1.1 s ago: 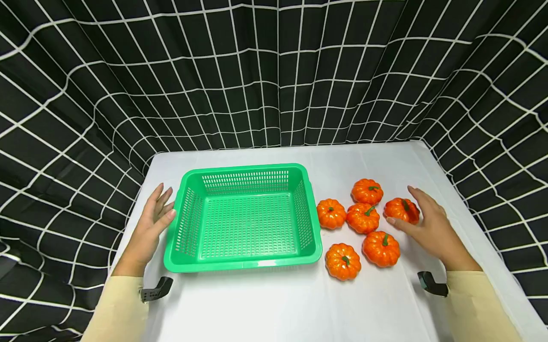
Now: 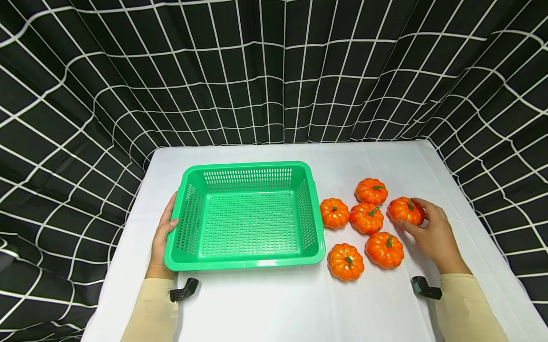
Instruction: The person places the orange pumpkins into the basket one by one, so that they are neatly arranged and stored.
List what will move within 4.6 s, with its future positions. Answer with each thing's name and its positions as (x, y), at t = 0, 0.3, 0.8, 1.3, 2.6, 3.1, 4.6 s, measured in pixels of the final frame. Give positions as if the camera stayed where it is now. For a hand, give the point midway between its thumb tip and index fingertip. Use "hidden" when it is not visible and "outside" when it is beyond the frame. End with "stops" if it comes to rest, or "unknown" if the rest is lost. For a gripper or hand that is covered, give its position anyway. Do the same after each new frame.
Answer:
small orange pumpkin: (405, 212) (403, 204) (376, 194) (334, 194) (242, 195) (222, 194) (215, 200)
right hand: (413, 210) (409, 202) (385, 194) (341, 196) (245, 196) (225, 193) (223, 196)

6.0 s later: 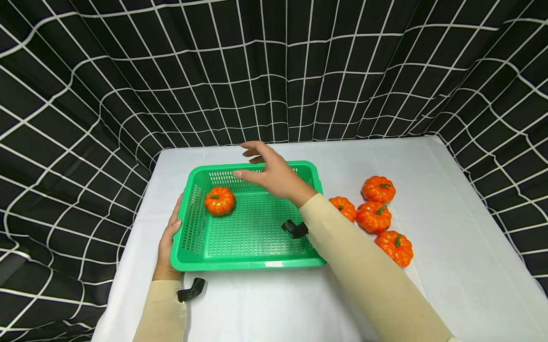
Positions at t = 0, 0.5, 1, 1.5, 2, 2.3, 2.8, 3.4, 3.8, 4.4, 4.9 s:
small orange pumpkin: (378, 190) (378, 190) (378, 190) (378, 190) (378, 190) (378, 190) (378, 190) (375, 189) (374, 188) (376, 181) (368, 174)
right hand: (243, 158) (272, 147) (304, 150) (333, 151) (365, 155) (376, 162) (383, 170) (377, 184) (377, 184) (378, 177) (370, 168)

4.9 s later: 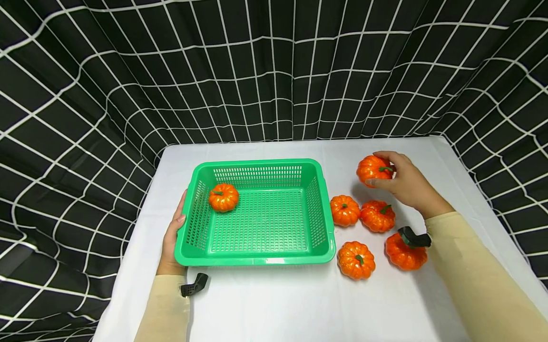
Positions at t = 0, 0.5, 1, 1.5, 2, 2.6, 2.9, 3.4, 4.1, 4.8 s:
small orange pumpkin: (375, 171) (351, 169) (318, 175) (286, 183) (265, 185) (257, 189) (251, 186) (247, 192) (251, 196) (254, 198)
right hand: (375, 167) (352, 165) (318, 173) (286, 184) (265, 185) (257, 188) (252, 184) (247, 192) (251, 195) (255, 179)

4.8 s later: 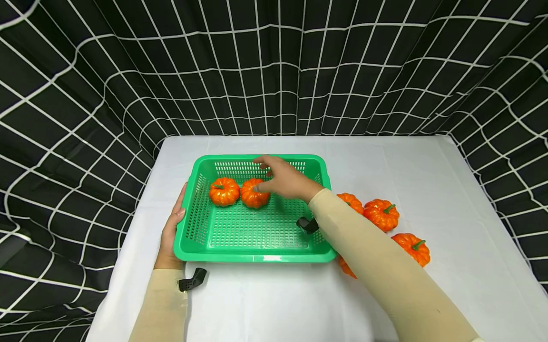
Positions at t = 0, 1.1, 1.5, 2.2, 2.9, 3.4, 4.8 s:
small orange pumpkin: (411, 250) (411, 250) (411, 250) (411, 250) (411, 250) (411, 250) (421, 235)
right hand: (258, 174) (312, 160) (341, 160) (408, 172) (453, 202) (441, 230) (421, 226)

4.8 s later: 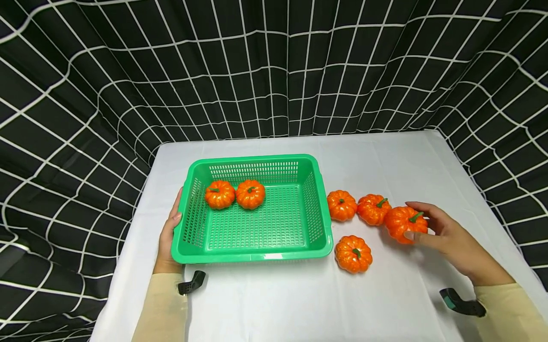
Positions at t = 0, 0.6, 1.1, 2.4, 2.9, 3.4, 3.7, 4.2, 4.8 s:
small orange pumpkin: (406, 224) (373, 208) (339, 202) (279, 192) stops
right hand: (412, 218) (379, 203) (344, 199) (282, 186) (283, 191) (284, 186) (284, 186) (283, 176) (306, 159)

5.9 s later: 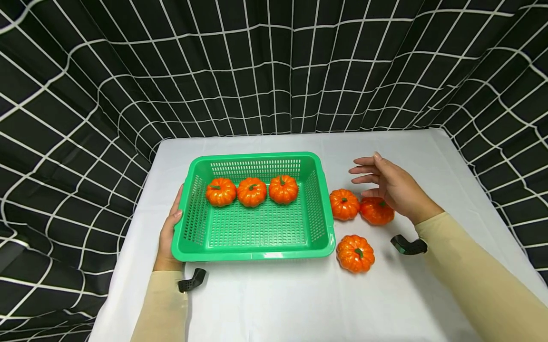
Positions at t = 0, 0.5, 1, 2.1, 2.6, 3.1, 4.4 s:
small orange pumpkin: (377, 210) (377, 210) (377, 210) (380, 208) (384, 201) (379, 191) (316, 191)
right hand: (367, 159) (400, 166) (399, 186) (384, 203) (390, 194) (386, 185) (323, 186)

